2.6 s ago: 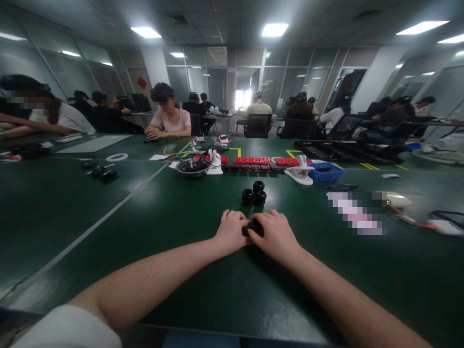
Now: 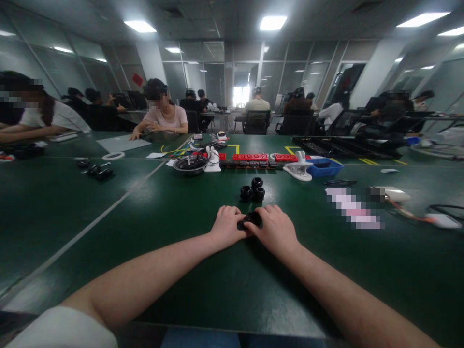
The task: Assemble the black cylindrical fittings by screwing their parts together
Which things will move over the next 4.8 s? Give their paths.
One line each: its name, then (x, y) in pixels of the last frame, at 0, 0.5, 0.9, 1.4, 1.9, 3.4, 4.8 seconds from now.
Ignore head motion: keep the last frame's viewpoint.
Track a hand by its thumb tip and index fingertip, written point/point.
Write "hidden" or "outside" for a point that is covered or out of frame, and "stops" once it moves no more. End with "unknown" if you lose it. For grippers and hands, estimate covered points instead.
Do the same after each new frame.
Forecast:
right hand: (248, 223)/(256, 215) (252, 222)/(254, 214) (248, 221)/(258, 218) (250, 222)/(255, 218) (252, 225)/(251, 216) (251, 228)/(254, 233) (246, 224)/(256, 218)

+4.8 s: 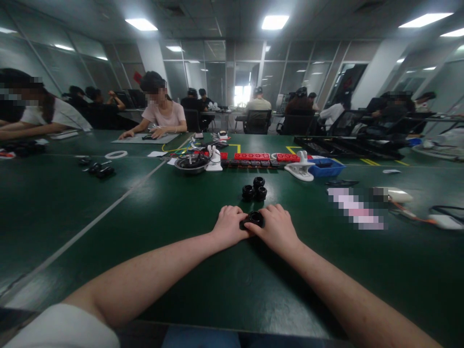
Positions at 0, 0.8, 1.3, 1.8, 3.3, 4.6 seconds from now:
right hand: (248, 223)/(258, 218) (251, 224)/(250, 222) (250, 224)/(246, 221) (249, 225)/(244, 220) (261, 218)/(263, 229) (252, 223)/(253, 218)

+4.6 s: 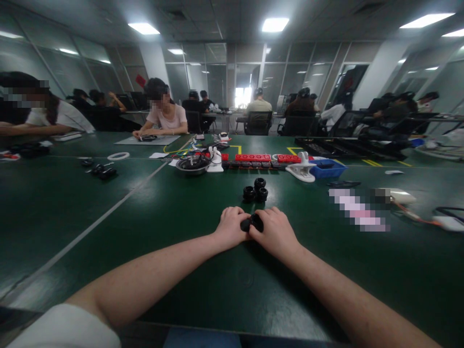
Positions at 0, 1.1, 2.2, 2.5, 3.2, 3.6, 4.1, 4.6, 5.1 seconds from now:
right hand: (253, 224)/(255, 219) (249, 233)/(249, 234) (252, 226)/(263, 226) (252, 224)/(264, 224) (248, 224)/(255, 216) (252, 223)/(252, 214) (245, 225)/(244, 217) (248, 229)/(248, 232) (257, 223)/(258, 231)

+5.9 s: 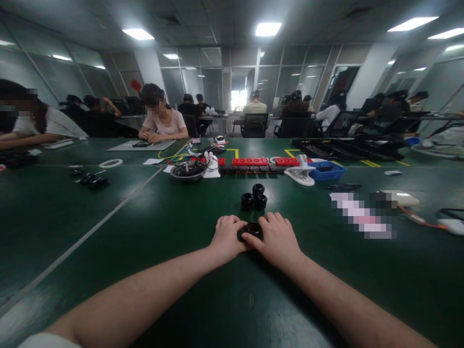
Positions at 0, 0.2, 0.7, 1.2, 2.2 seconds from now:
right hand: (245, 233)/(260, 230) (246, 231)/(258, 230) (251, 231)/(251, 225) (246, 233)/(246, 230) (253, 239)/(255, 245)

